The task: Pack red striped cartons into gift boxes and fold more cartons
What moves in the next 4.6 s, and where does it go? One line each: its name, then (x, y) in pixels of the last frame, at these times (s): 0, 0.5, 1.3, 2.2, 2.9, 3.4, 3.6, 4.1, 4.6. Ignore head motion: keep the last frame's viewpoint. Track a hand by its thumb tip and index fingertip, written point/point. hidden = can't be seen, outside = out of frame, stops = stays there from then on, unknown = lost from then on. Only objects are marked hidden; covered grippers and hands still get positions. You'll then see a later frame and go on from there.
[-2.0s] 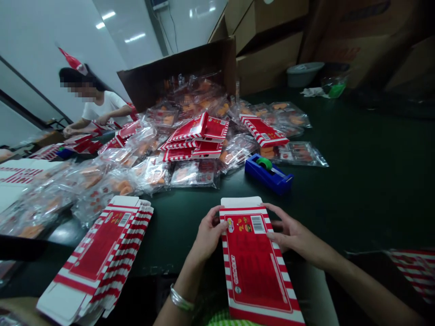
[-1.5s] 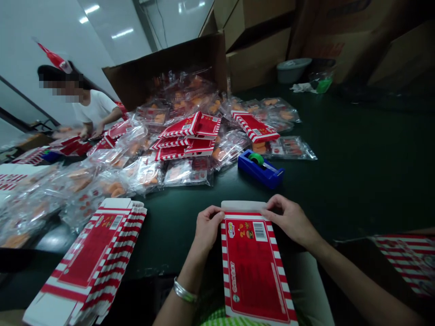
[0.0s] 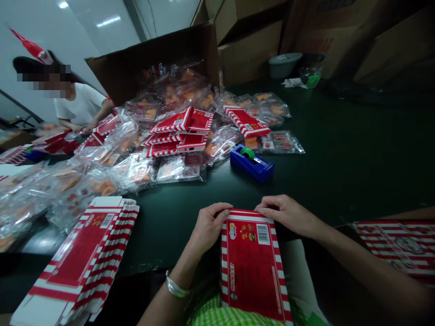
red striped carton: (252, 265) (248, 266) (251, 263) (248, 266) (248, 255) (247, 250) (247, 250) (250, 255) (351, 250)
left hand: (230, 210)/(233, 210) (225, 215)/(224, 216) (228, 217)/(218, 214) (226, 220)/(220, 215) (227, 212)/(227, 217) (226, 211)/(226, 214) (226, 211)/(225, 214) (225, 205)/(227, 208) (330, 269)/(386, 273)
right hand: (258, 212)/(262, 218) (263, 217)/(257, 216) (265, 218)/(258, 213) (263, 218)/(257, 215) (269, 158)/(272, 157) (269, 155)/(274, 160) (267, 167)/(272, 173) (265, 172)/(276, 180) (400, 257)/(398, 281)

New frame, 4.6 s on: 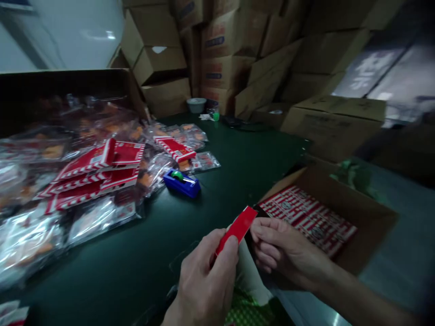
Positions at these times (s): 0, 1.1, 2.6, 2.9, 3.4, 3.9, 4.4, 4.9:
red striped carton: (236, 234) (222, 251) hidden (160, 152) stops
red striped carton: outside outside outside outside outside (172, 264) (172, 269) (177, 285)
left hand: (227, 255)/(245, 241) (207, 266)/(205, 235) (150, 221)/(149, 207) outside outside (141, 261)/(126, 244) (130, 281)/(145, 272) (147, 271)/(156, 260)
right hand: (253, 226)/(259, 241) (224, 221)/(216, 225) unknown

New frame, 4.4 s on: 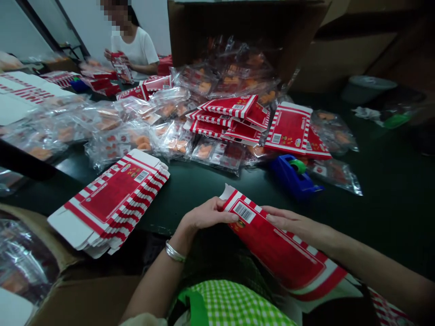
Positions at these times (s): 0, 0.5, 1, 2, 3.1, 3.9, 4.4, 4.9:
red striped carton: (282, 249) (274, 262) (290, 239) (288, 247) (277, 259) (280, 272) (286, 276) (280, 276)
left hand: (243, 221)/(244, 222) (247, 224)/(249, 220) (278, 231)/(256, 198) (271, 228)/(250, 200) (265, 226)/(250, 196) (263, 214)/(257, 216) (269, 215)/(258, 204) (259, 214)/(256, 201)
right hand: (267, 216)/(249, 211) (248, 224)/(240, 207) (292, 205)/(282, 199) (310, 220)/(295, 203) (300, 234)/(291, 213) (304, 232)/(300, 237) (305, 234)/(304, 225) (300, 233)/(298, 224)

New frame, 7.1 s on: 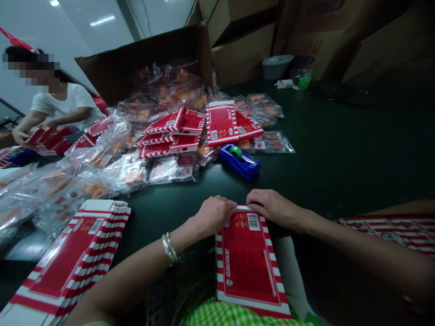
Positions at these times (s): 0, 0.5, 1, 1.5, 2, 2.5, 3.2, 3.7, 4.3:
red striped carton: (247, 259) (247, 262) (252, 262) (251, 266) (252, 263) (254, 265) (249, 263) (244, 261) (252, 260)
left hand: (231, 211)/(235, 210) (236, 203)/(236, 204) (231, 212)/(228, 202) (229, 226)/(225, 212) (228, 227)/(225, 202) (231, 222)/(230, 209) (228, 213)/(222, 216) (226, 210)/(222, 215) (233, 213)/(227, 219)
right hand: (247, 207)/(247, 211) (244, 208)/(246, 211) (245, 211)/(250, 209) (243, 217)/(248, 220) (241, 209)/(241, 212) (242, 212)/(245, 215) (256, 212)/(263, 212) (263, 217)/(255, 216) (249, 174)/(255, 154)

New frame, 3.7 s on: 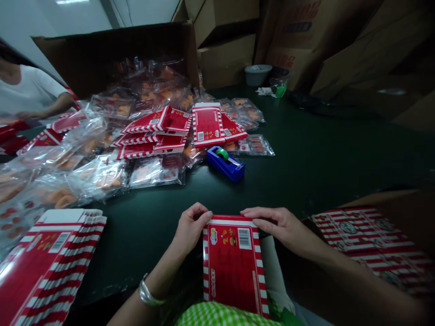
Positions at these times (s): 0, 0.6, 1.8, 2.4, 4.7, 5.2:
red striped carton: (232, 264) (239, 261) (236, 263) (243, 273) (234, 203) (240, 202)
blue tape dispenser: (225, 164) (225, 162) (302, 142) stops
clear bag of snacks: (157, 171) (157, 171) (157, 171) (157, 171) (161, 172) (168, 213)
left hand: (214, 213)/(209, 218) (221, 215)/(214, 222) (220, 217)/(214, 219) (226, 225)/(221, 223) (159, 178)/(166, 174) (158, 204)/(160, 183)
right hand: (250, 218)/(241, 217) (235, 175)/(241, 155) (237, 170)/(242, 178) (241, 234)/(243, 214) (253, 217)/(234, 187) unknown

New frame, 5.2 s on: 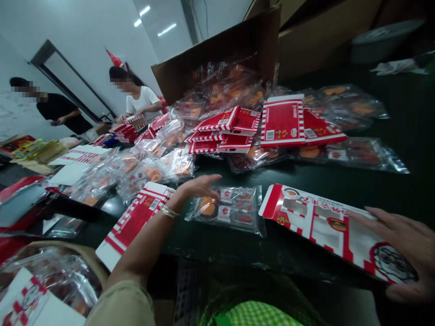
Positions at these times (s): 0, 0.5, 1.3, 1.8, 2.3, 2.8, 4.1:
red striped carton: (318, 224) (328, 226) (329, 230) (318, 230) (300, 230) (295, 228) (286, 266)
clear bag of snacks: (226, 207) (214, 203) (221, 221) (229, 237) (223, 237) (223, 220) hidden
left hand: (219, 197)/(222, 178) (216, 190)/(215, 188) (221, 211)/(222, 200) (231, 213)/(229, 207) (235, 216)/(247, 198) (224, 192)/(223, 183) (257, 225)/(242, 200)

